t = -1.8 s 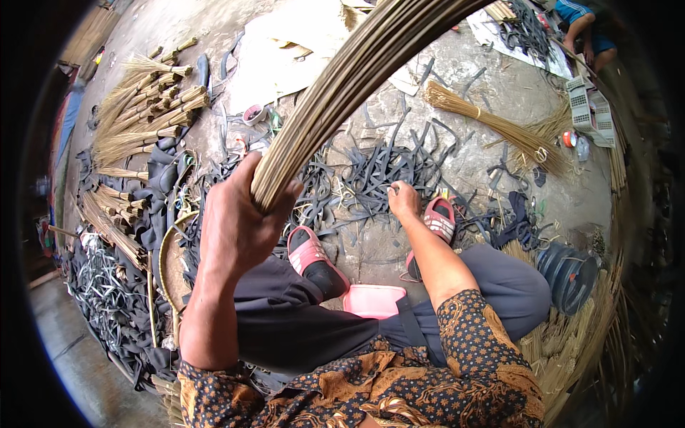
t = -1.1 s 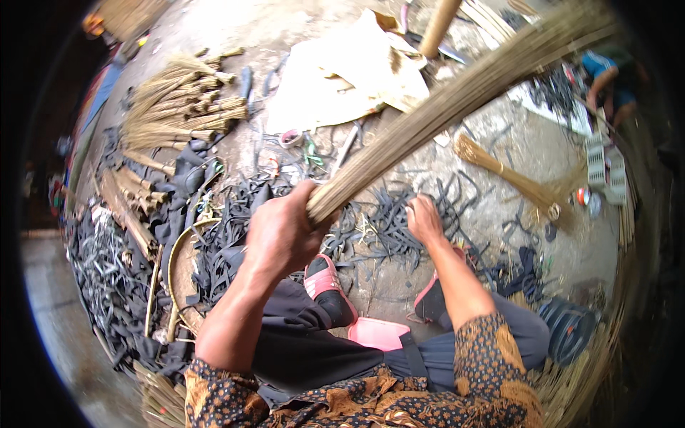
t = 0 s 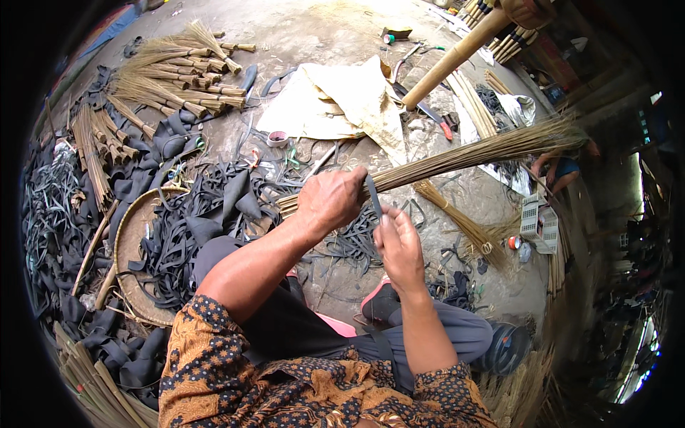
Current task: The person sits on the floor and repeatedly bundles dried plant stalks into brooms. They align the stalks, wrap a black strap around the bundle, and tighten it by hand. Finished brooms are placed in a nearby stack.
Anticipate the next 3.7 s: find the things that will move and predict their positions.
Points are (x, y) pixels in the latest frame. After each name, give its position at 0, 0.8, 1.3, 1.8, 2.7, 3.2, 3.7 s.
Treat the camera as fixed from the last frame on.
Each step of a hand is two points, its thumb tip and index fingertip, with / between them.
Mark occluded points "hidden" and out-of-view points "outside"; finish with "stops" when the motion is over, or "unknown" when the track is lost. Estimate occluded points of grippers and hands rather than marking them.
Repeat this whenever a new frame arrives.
bundle of dried stalks: (433, 167) (448, 203) (430, 189) (459, 195) (469, 171) (455, 221) (440, 215)
black rubber strap: (374, 197) (363, 192) (363, 218) (386, 224) (386, 227) (385, 229) (369, 225)
left hand: (359, 192)/(354, 182) (368, 225)/(359, 221) (354, 210)/(351, 196) (376, 250)/(373, 229) (389, 215)/(367, 226) (383, 241)/(370, 229) (372, 234)/(368, 213)
right hand: (384, 215)/(375, 212) (385, 212)/(389, 212) (368, 241)/(362, 242) (396, 234)/(385, 223) (406, 270)/(402, 278) (412, 242)/(416, 218) (377, 241)/(386, 242)

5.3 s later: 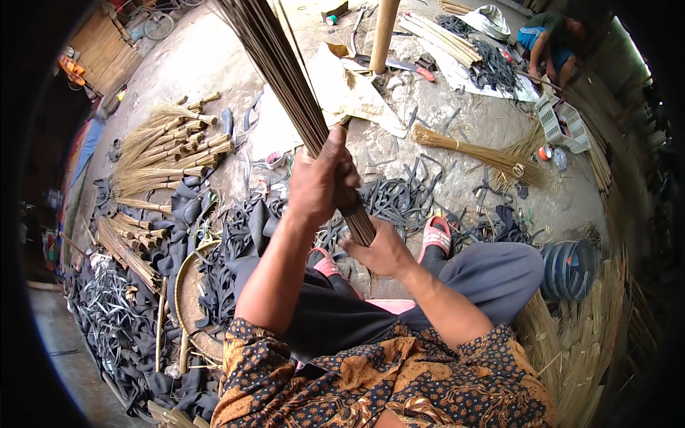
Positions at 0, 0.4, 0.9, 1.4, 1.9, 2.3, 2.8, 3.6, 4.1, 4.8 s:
bundle of dried stalks: (294, 96) (293, 117) (351, 44) (345, 75) (300, 77) (178, 77) hidden hidden hidden hidden
black rubber strap: (351, 205) (362, 250) (376, 121) (370, 135) (366, 143) hidden hidden hidden hidden hidden
left hand: (342, 134)/(346, 146) (324, 179)/(332, 180) (394, 74)/(385, 84) (380, 124)/(375, 134) (364, 122)/(363, 130) (205, 77)/(205, 90) (263, 145)/(264, 150) (343, 129)/(341, 133) (352, 129)/(349, 135) (341, 132)/(344, 138)
right hand: (345, 249)/(355, 241) (371, 304)/(372, 297) (474, 188)/(482, 164) (486, 214)/(490, 193) (477, 217)/(482, 199) (474, 216)/(476, 200) (476, 207)/(477, 193) (530, 364)/(530, 366) (490, 424)/outside outside

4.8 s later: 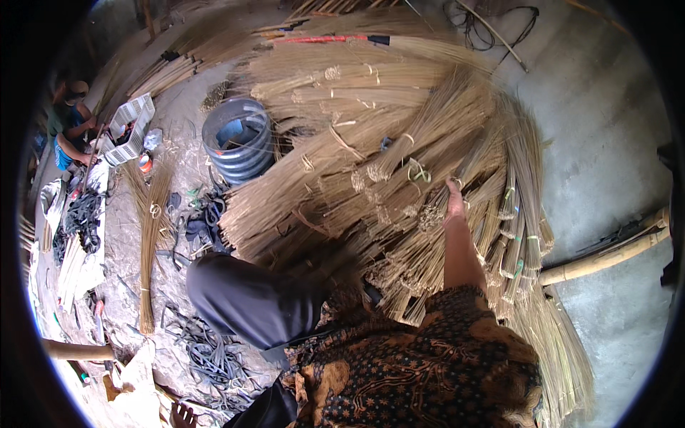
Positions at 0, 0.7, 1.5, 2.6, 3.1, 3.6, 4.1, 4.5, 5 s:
tied bundle of pale stalks: (468, 166) (371, 109) (410, 102) (387, 121) stops
bundle of greyish dried stalks: (514, 193) (514, 193) (514, 193) (514, 193) (514, 193) (514, 193) (526, 192) (506, 191) (429, 133)
pale green leaf tie: hidden hidden hidden hidden hidden (517, 221) (512, 221) (464, 213) (384, 146)
left hand: (169, 407)/(174, 399) (173, 406)/(179, 405) (92, 399)/(84, 377) (75, 316)/(73, 297) (177, 374)/(169, 363) (178, 378)/(176, 377) (201, 411)/(183, 391) (185, 378)/(176, 370) (156, 368)/(153, 365)
right hand: (446, 181)/(447, 186) (357, 199)/(355, 190) (387, 129)/(406, 124) (455, 206)/(459, 209) (530, 255)/(535, 267) (528, 229)/(529, 234) (503, 228)/(509, 232) (470, 207)/(453, 209) (389, 151)/(387, 144)

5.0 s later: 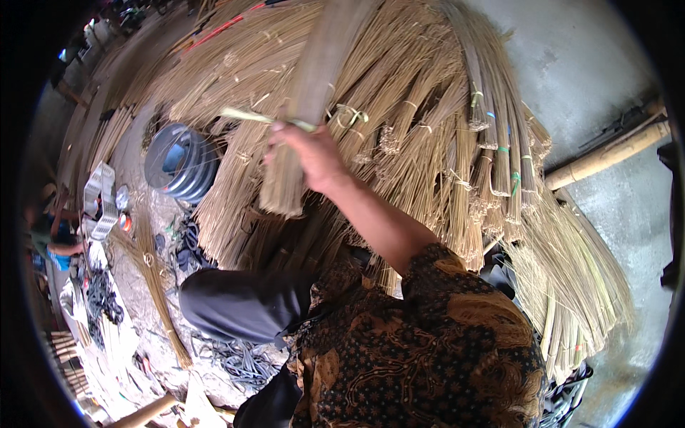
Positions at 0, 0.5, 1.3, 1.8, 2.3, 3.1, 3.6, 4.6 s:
bundle of greyish dried stalks: (316, 80) (129, 374) (120, 345) (182, 423) (207, 427) (223, 388) (224, 386) (221, 397)
pale green leaf tie: (273, 121) (204, 371) (153, 379) (87, 196) hidden hidden hidden (218, 418)
left hand: (198, 397)/(198, 395) (84, 374)/(83, 354) (199, 387)/(177, 389) outside (247, 401)/(252, 403) (256, 361)/(258, 354) (259, 360)/(261, 355) (259, 363)/(268, 366)
right hand: (271, 128)/(273, 118) (206, 380)/(184, 359) (163, 406)/(152, 394) (90, 190)/(88, 195) (222, 396)/(221, 379) (253, 359)/(260, 356) (256, 356)/(260, 353) (228, 364)/(233, 361)

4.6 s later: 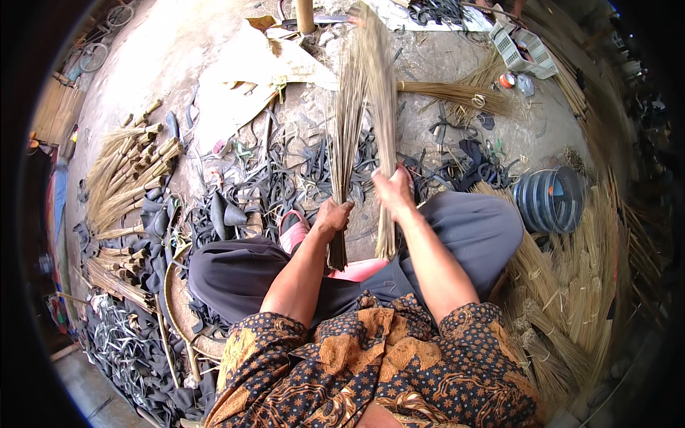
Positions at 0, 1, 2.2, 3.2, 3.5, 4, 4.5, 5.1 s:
bundle of greyish dried stalks: (345, 150) (366, 103) (365, 110) (415, 101) (406, 98) (383, 93) (343, 67) (302, 69)
loose half bundle of stalks: (384, 134) (443, 137) (450, 130) stops
left hand: (354, 201)/(348, 211) (366, 180)/(357, 188) (367, 196)/(366, 180) (401, 219)/(387, 218) (392, 215)/(380, 213) (381, 199)/(375, 198) (309, 144)/(294, 139) (278, 144)/(267, 134)
right hand: (374, 171)/(374, 178) (459, 180)/(480, 173) (337, 175)/(335, 169) (369, 141)/(359, 137) (368, 125)/(357, 128) (347, 115)/(340, 126) (366, 116)/(366, 123) (345, 189)/(345, 184)

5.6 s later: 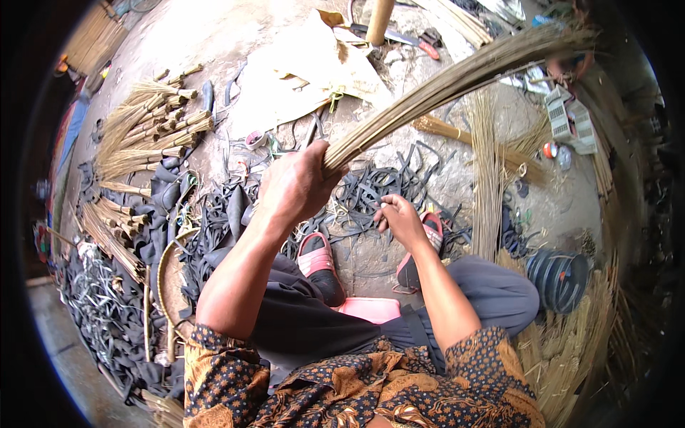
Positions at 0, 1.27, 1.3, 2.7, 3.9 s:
bundle of greyish dried stalks: (423, 102) (487, 205) (500, 227) (481, 185) (441, 170)
black rubber strap: (383, 208) (399, 235) (404, 252) (398, 232) (401, 198)
left hand: (343, 171)/(324, 164) (397, 271)/(392, 257) (399, 286)/(394, 274) (397, 260)/(395, 244) (392, 210)/(369, 193)
right hand: (381, 206)/(377, 205) (412, 232)/(414, 228) (408, 236)/(411, 230) (411, 243)/(404, 234) (413, 220)/(406, 225)

